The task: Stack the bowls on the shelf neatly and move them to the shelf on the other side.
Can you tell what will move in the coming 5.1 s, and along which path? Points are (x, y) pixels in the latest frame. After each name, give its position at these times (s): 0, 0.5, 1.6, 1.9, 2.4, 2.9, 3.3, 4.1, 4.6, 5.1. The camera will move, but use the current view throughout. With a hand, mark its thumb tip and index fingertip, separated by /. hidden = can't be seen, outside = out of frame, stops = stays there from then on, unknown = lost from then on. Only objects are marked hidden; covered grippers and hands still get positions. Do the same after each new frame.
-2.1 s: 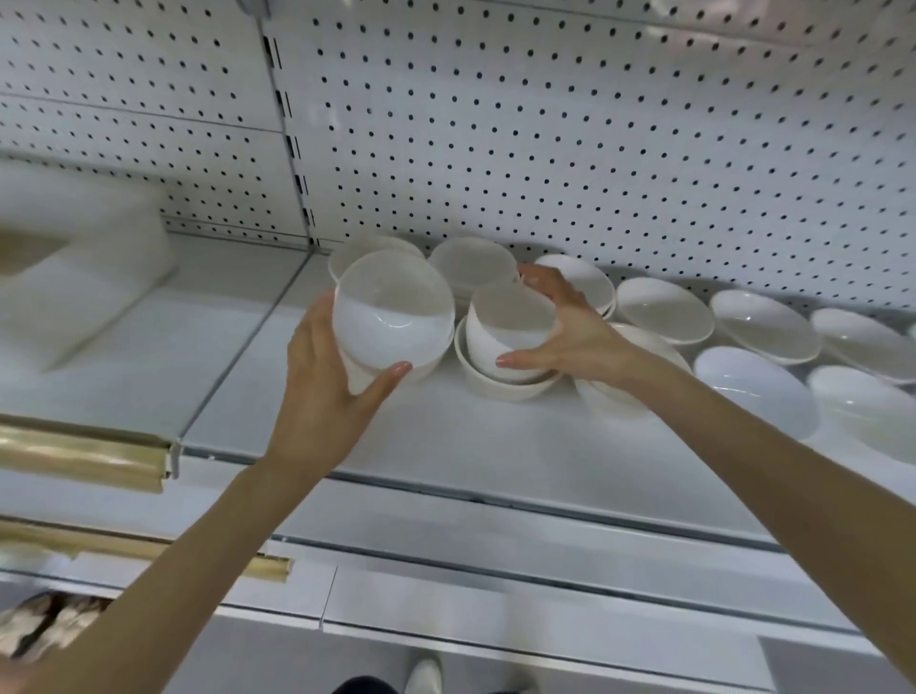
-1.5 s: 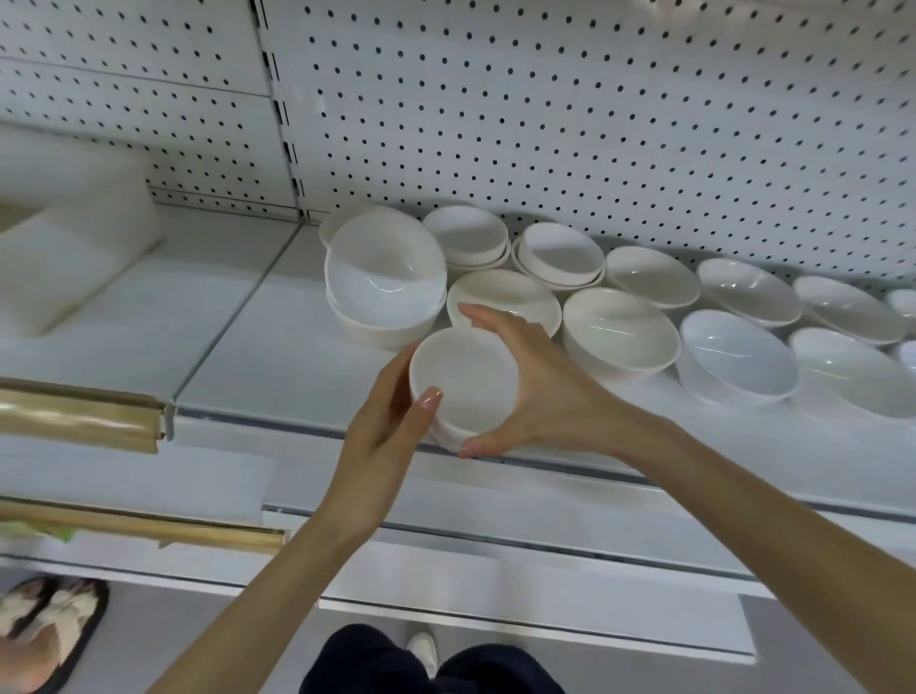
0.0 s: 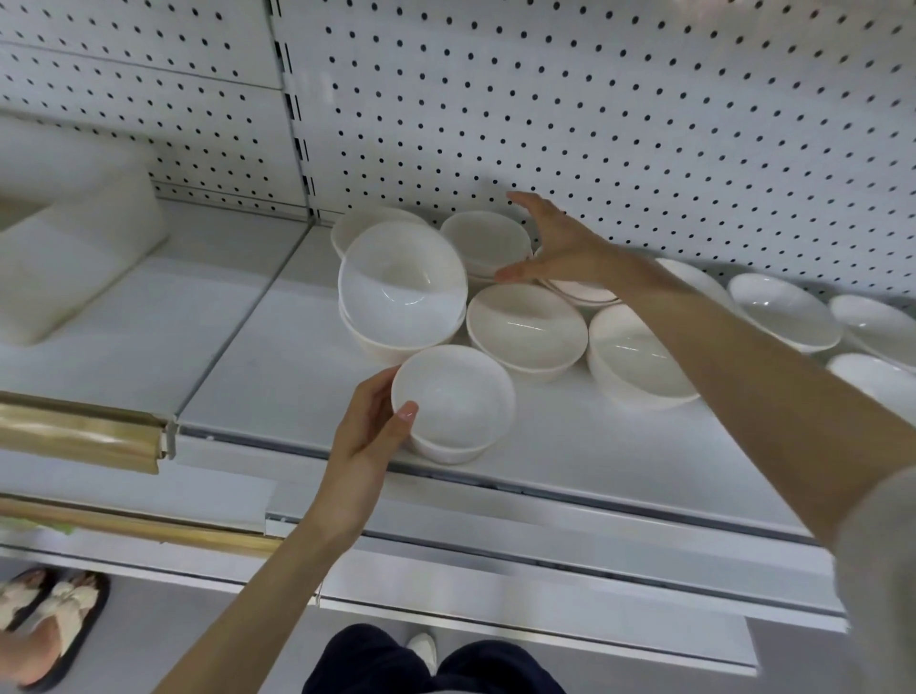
small deep white bowl: (452, 403) (454, 400) (450, 437) (446, 448) (444, 449) (444, 450) (459, 451) (472, 449) (464, 449) (455, 448)
small deep white bowl: (484, 243) (481, 241) (476, 356) (460, 377) (456, 382) (458, 384) (462, 384) (469, 383) (465, 382) (461, 388)
small deep white bowl: (584, 289) (584, 289) (584, 289) (584, 289) (584, 289) (584, 289) (584, 289) (597, 263) (612, 240) (512, 288)
left hand: (413, 409)/(411, 371) (419, 396)/(421, 360) (381, 367)/(405, 341) (388, 363)/(413, 335) (394, 369)/(408, 343) (399, 377)/(417, 345) (418, 370)/(417, 335) (428, 369)/(408, 336) (411, 365)/(411, 336) (344, 372)/(372, 322)
right hand: (492, 276)/(509, 194) (478, 276)/(482, 195) (486, 410)/(487, 270) (461, 433)/(464, 297) (455, 439)/(459, 308) (457, 443)/(459, 306) (578, 303)/(604, 232) (562, 283)/(599, 213) (583, 243)/(635, 177) (506, 316)/(522, 177)

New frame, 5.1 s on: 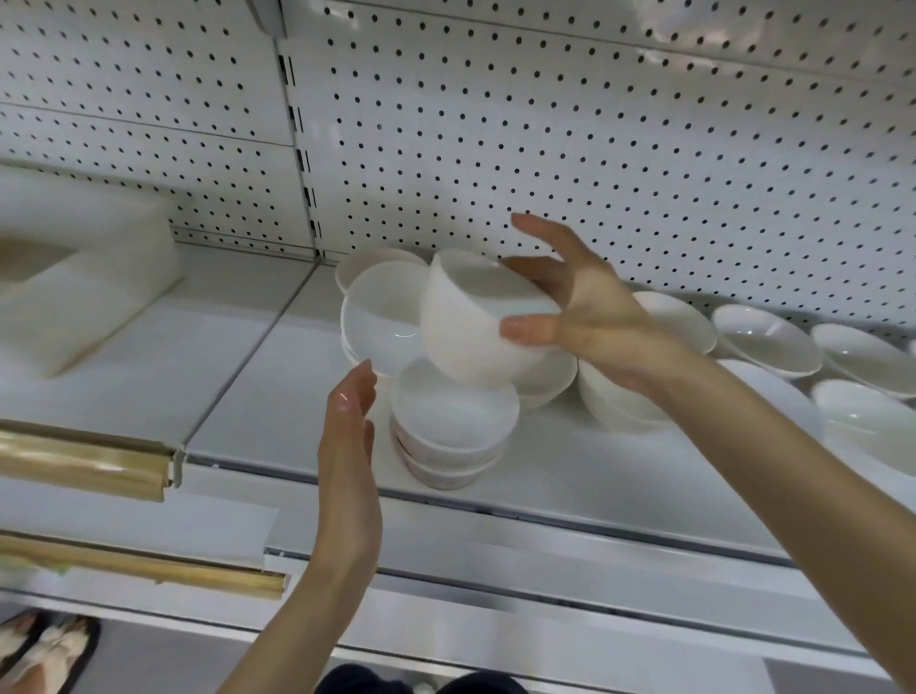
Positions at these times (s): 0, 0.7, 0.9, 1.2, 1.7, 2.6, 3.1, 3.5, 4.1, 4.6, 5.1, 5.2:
small deep white bowl: (448, 471) (442, 476) (443, 476) (444, 477) (448, 476) (447, 463) (448, 466) (453, 470) (699, 574) outside outside outside
small deep white bowl: (454, 414) (446, 453) (447, 454) (447, 454) (450, 453) (453, 444) (452, 447) (454, 451) (702, 554) outside outside outside
small deep white bowl: (484, 318) (449, 384) (449, 385) (446, 385) (451, 384) (454, 368) (455, 370) (457, 373) (844, 496) hidden hidden hidden
left hand: (343, 398)/(371, 353) (371, 383)/(401, 343) (374, 381)/(406, 341) (376, 385)/(405, 345) (386, 375)/(411, 338) (398, 361)/(419, 333) (396, 359)/(413, 341) (395, 364)/(418, 345) (684, 450)/(636, 385) outside unknown
right hand: (492, 345)/(506, 221) (442, 429)/(460, 288) (448, 425)/(464, 290) (439, 428)/(453, 287) (443, 431)/(449, 295) (423, 284)/(432, 289) (499, 315)/(475, 332) (505, 369)/(486, 346) (826, 485)/(779, 422) unknown

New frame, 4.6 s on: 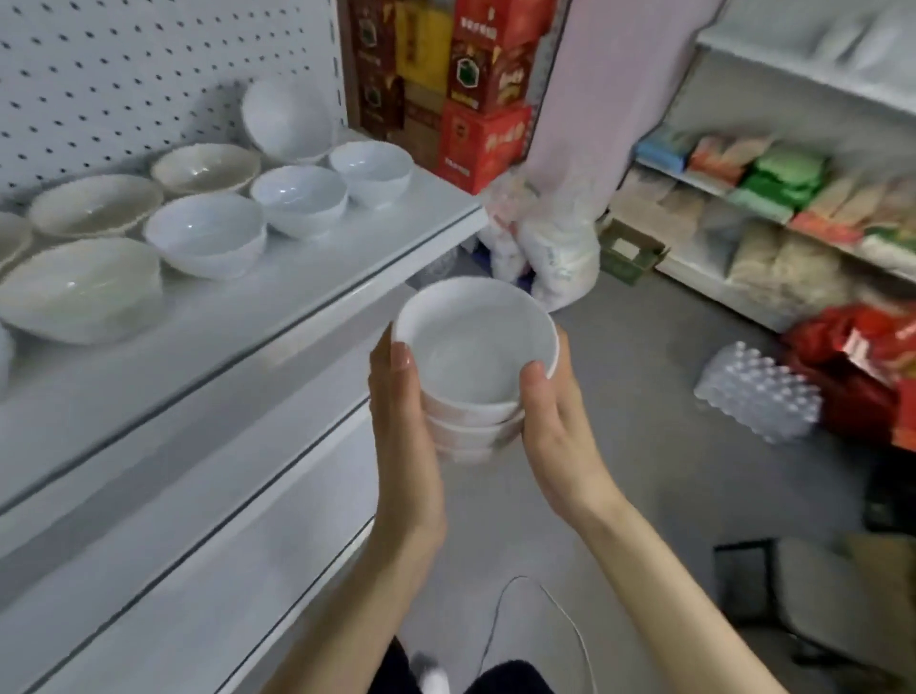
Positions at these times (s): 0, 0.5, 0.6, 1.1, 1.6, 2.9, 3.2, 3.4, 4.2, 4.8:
small deep white bowl: (469, 452) (716, 169) (740, 138) (847, 87) (907, 39) outside outside outside outside outside
small deep white bowl: (472, 432) (721, 159) (746, 128) (853, 82) (912, 33) outside outside outside outside outside
small deep white bowl: (475, 349) (738, 123) (765, 95) (870, 62) outside outside outside outside outside outside
left hand: (415, 340)/(421, 311) (691, 142)/(675, 162) (724, 118)/(713, 127) (844, 79)/(829, 85) (906, 29)/(891, 36) outside outside outside (883, 53)/(865, 59) (893, 57)/(863, 70)
right hand: (511, 346)/(510, 308) (756, 151)/(732, 171) (765, 134)/(760, 147) (838, 96)/(861, 93) (901, 54)/outside outside outside outside (907, 70)/outside (907, 59)/outside

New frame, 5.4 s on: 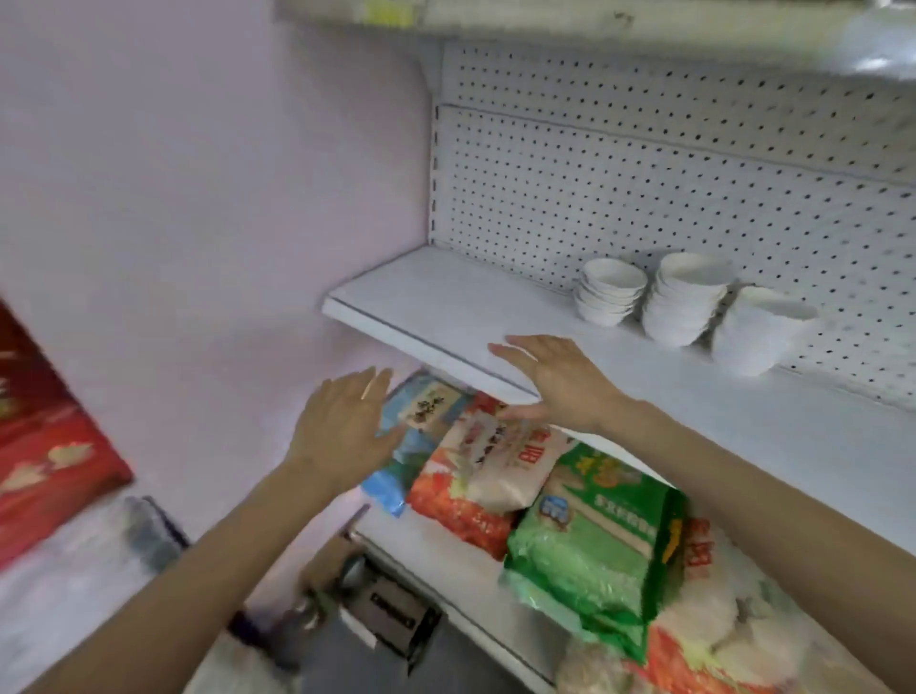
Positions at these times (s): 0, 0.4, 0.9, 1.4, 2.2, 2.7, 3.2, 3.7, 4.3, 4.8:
right hand: (498, 415)/(492, 339) outside unknown

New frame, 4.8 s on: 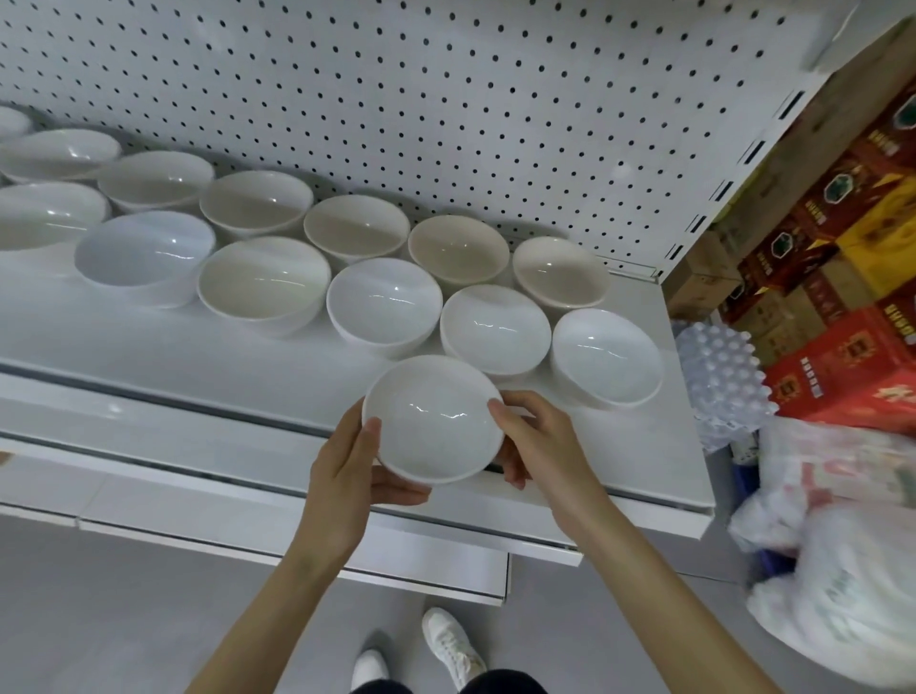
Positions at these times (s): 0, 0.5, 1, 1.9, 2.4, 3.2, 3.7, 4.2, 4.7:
wide white bowl: (432, 419) (425, 418) (418, 421) (446, 414) (467, 421) (468, 431) (502, 425) (545, 413) (554, 407)
wide white bowl: (495, 332) (494, 331) (494, 334) (493, 350) (475, 360) (472, 371) (508, 368) (555, 361) (651, 395)
wide white bowl: (605, 359) (605, 359) (605, 359) (605, 359) (605, 359) (605, 359) (603, 360) (642, 351) (603, 293)
left hand: (373, 421)/(394, 396) (366, 420)/(383, 392) (360, 421)/(360, 378) (416, 377)/(405, 340) (438, 395)/(421, 339) (433, 398)/(407, 344) (459, 392)/(432, 342) (498, 375)/(469, 336) (538, 278)/(508, 230)
right hand: (493, 400)/(485, 402) (511, 349)/(498, 353) (513, 359)/(498, 360) (545, 360)/(526, 379) (524, 356)/(503, 324) (494, 415)/(503, 331) (627, 368)/(635, 357) (661, 371)/(643, 361) (632, 320)/(624, 284)

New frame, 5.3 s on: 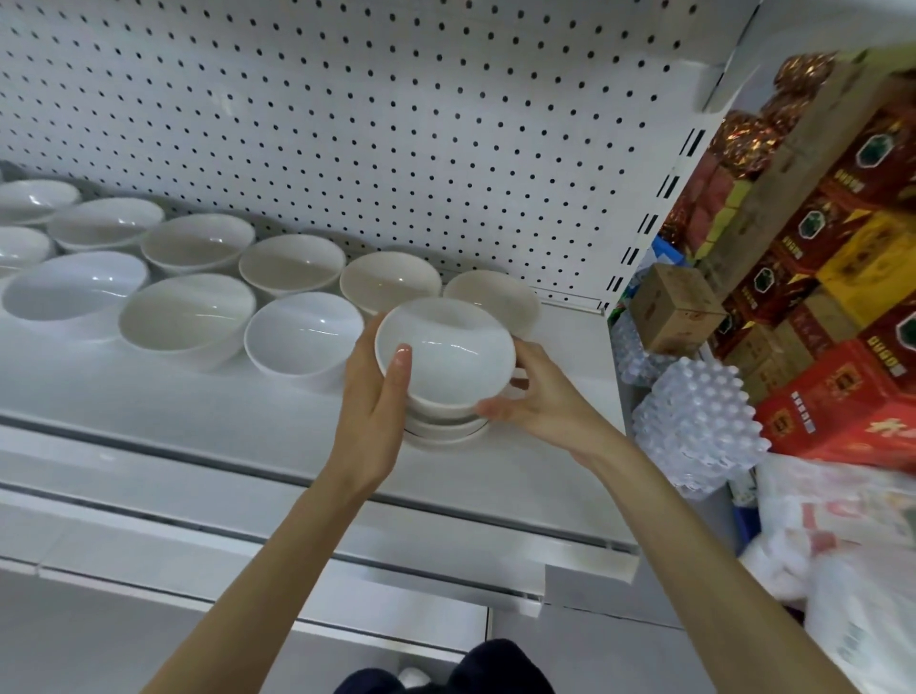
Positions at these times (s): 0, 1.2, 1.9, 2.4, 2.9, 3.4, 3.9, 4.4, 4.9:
wide white bowl: (444, 435) (515, 489) hidden hidden hidden hidden hidden hidden hidden
wide white bowl: (444, 422) (554, 496) hidden hidden hidden hidden hidden hidden hidden
wide white bowl: (445, 356) (548, 408) hidden hidden hidden hidden hidden hidden hidden
left hand: (404, 339)/(408, 304) (518, 396)/(502, 334) unknown
right hand: (463, 404)/(466, 331) (535, 478)/(588, 390) unknown

